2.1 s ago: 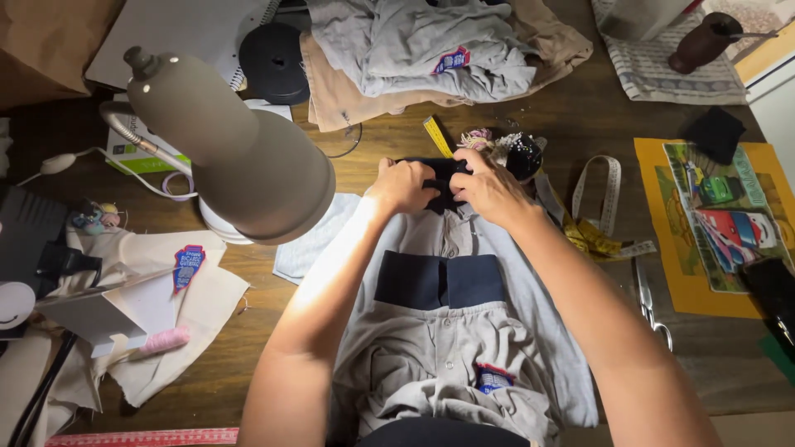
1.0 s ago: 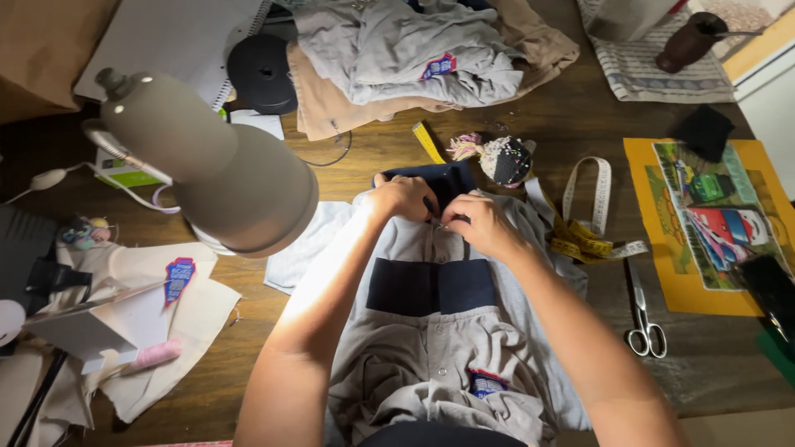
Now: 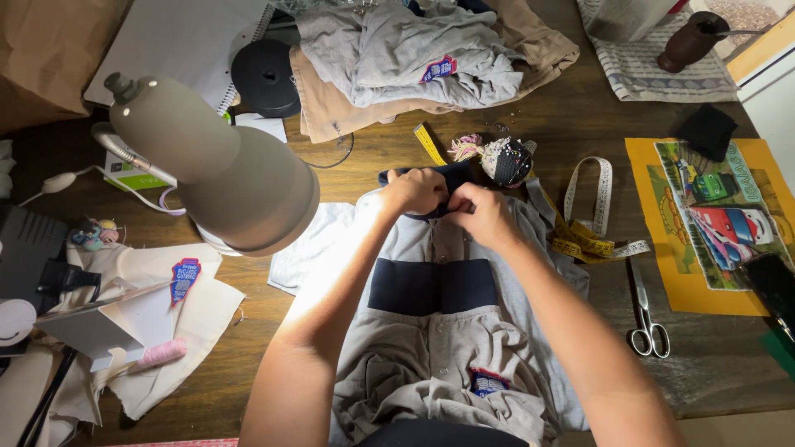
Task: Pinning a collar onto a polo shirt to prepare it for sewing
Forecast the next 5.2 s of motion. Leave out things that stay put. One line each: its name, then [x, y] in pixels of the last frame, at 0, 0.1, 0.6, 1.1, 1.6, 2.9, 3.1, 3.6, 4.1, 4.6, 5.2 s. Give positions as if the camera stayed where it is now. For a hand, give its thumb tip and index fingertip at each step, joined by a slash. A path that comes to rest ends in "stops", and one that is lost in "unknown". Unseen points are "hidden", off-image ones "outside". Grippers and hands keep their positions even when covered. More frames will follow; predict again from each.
left hand: [442, 192]/[446, 195] [442, 180]/[440, 182] [410, 195]/[407, 187] [403, 186]/[405, 184] [387, 188]/[385, 185] [384, 273]/[379, 289] [394, 289]/[370, 298] [387, 173]/[381, 174] [382, 188]/[381, 194] [384, 188]/[387, 193] [380, 190]/[383, 167]
right hand: [447, 216]/[449, 206] [458, 212]/[459, 202] [446, 232]/[445, 228] [459, 228]/[457, 226] [486, 224]/[485, 219] [487, 292]/[487, 284] [486, 277]/[491, 286] [433, 213]/[432, 179] [428, 217]/[416, 224] [398, 212]/[415, 200] [402, 207]/[407, 198]

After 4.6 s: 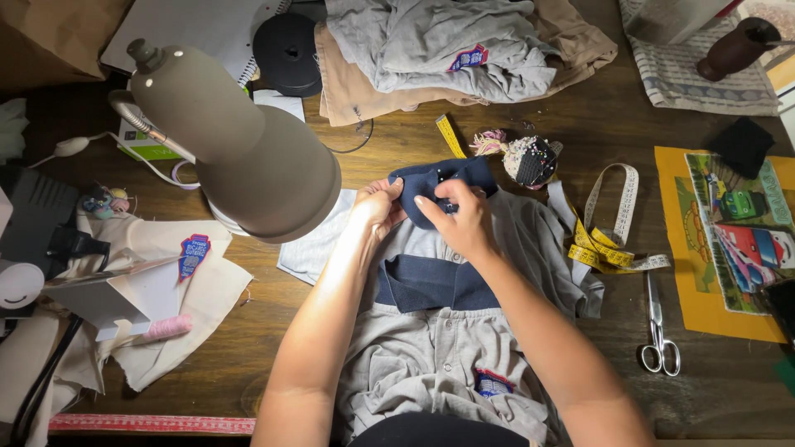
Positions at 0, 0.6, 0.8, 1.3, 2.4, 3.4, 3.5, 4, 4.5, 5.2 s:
light gray polo shirt with pinned navy collar: [425, 245] [427, 243] [425, 242] [420, 243] [418, 241] [461, 310] stops
gray polo shirt with navy collar and badge: [441, 348] [441, 348] [441, 348] [441, 348] [441, 348] [450, 387] [486, 380] [657, 440] [771, 220] [724, 232]
left hand: [402, 179]/[404, 184] [399, 182]/[403, 158] [405, 187]/[432, 183] [406, 180]/[419, 175] [396, 173]/[410, 167] [430, 350]/[410, 350] [491, 405]/[463, 397] [480, 432]/[503, 405] [481, 399]/[473, 368] [459, 299]/[439, 257]
right hand: [417, 206]/[434, 195] [420, 200]/[425, 191] [423, 200]/[425, 192] [429, 216]/[432, 201] [446, 217]/[437, 221] [490, 376]/[492, 307] [466, 393]/[470, 315] outside outside [486, 232]/[487, 229]

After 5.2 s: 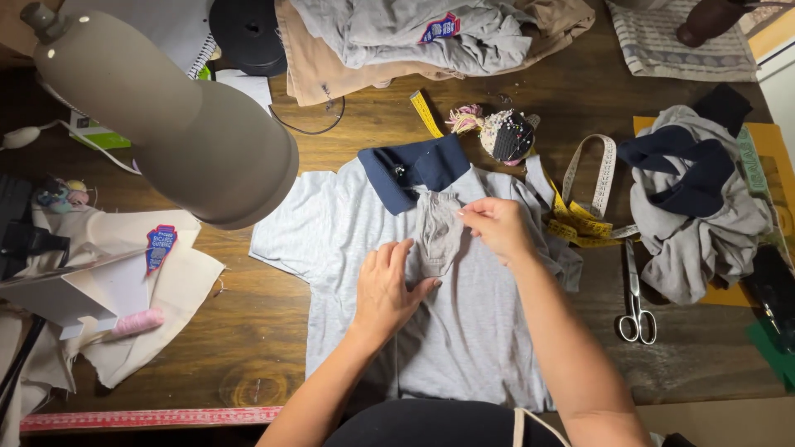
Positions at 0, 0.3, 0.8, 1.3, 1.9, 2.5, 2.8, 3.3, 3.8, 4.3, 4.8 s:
light gray polo shirt with pinned navy collar: [435, 298] [435, 298] [435, 298] [435, 298] [435, 298] [435, 298] [435, 298] [433, 281] [433, 279] [423, 279] [416, 284]
small gray button placket piece: [439, 233] [435, 230] [388, 210] [441, 292] [453, 296] [472, 291] [486, 276] [609, 232] stops
left hand: [435, 281]/[413, 240] [429, 267]/[422, 258] [387, 247]/[397, 246] [425, 262]/[429, 274] [450, 294]/[445, 283] [479, 292]/[475, 282] [484, 279]/[480, 267] [418, 219]/[410, 193] [414, 223]/[403, 198] [437, 193]/[439, 201] [424, 210]/[436, 192]
right hand: [461, 213]/[462, 210] [452, 215]/[456, 213] [459, 209]/[463, 214] [506, 177]/[506, 186] [517, 115]/[525, 121] [510, 125]/[520, 121] [497, 261]/[479, 214] [525, 212]/[516, 201] [439, 186]/[429, 168] [458, 196]/[461, 201] [446, 213]/[449, 216]

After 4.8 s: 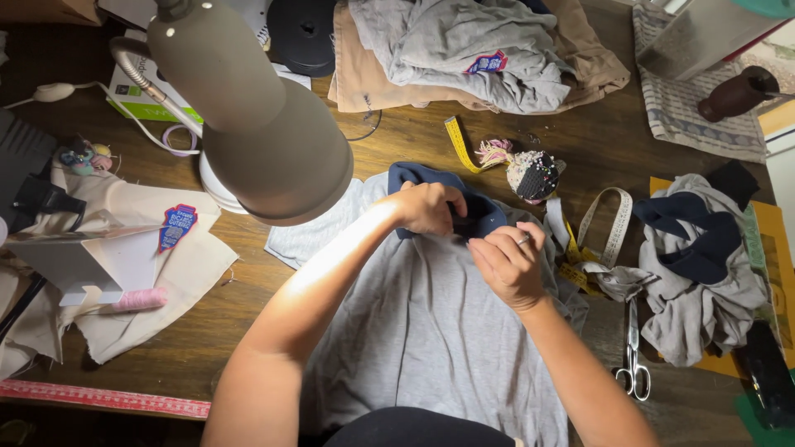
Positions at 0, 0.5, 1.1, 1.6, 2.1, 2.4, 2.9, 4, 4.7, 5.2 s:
light gray polo shirt with pinned navy collar: [429, 304] [426, 310] [434, 309] [434, 318] [423, 315] [424, 317] [416, 315] [420, 314] stops
left hand: [447, 233]/[461, 217] [447, 214]/[460, 201] [451, 224]/[462, 189] [454, 223]/[464, 189] [448, 224]/[464, 189] [445, 220]/[461, 192] [465, 217]/[460, 190] [447, 221]/[467, 186] [455, 216]/[466, 195] [450, 216]/[460, 197]
right hand: [471, 239]/[473, 243] [459, 238]/[462, 240] [469, 234]/[468, 225] [466, 228]/[462, 208] [462, 223]/[470, 208] [453, 233]/[464, 226] [453, 230]/[456, 228] [447, 230]/[448, 229] [445, 232]/[445, 228] [452, 229]/[452, 231]

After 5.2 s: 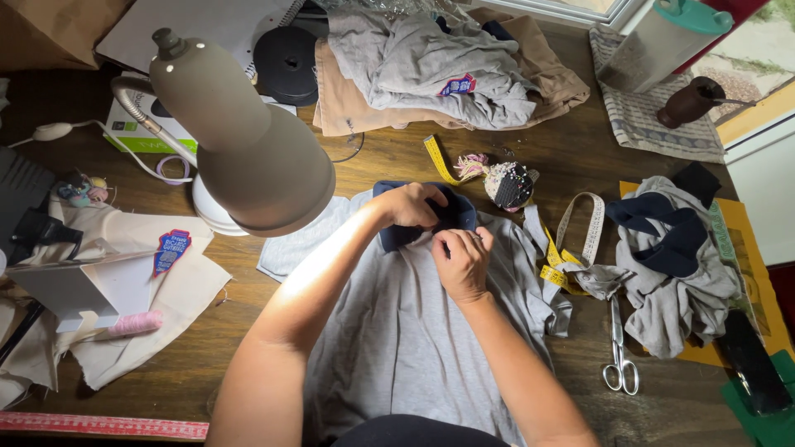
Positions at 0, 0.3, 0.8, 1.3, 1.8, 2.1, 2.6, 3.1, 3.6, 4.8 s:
light gray polo shirt with pinned navy collar: [410, 304] [409, 305] [408, 306] [435, 301] [430, 297] [429, 301] stops
left hand: [435, 223]/[444, 206] [427, 233]/[443, 199] [431, 231]/[445, 198] [436, 231]/[440, 191] [437, 227]/[433, 182] [437, 228]/[432, 181] [436, 230]/[432, 183] [434, 227]/[431, 186] [438, 227]/[428, 186] [432, 229]/[426, 195]
right hand: [437, 236]/[438, 237] [438, 236]/[437, 237] [438, 235]/[436, 231] [508, 190]/[512, 184] [530, 169]/[533, 166] [459, 205]/[458, 203] [447, 214]/[450, 217] [441, 227]/[443, 232] [446, 212]/[447, 210] [475, 211]/[475, 201]

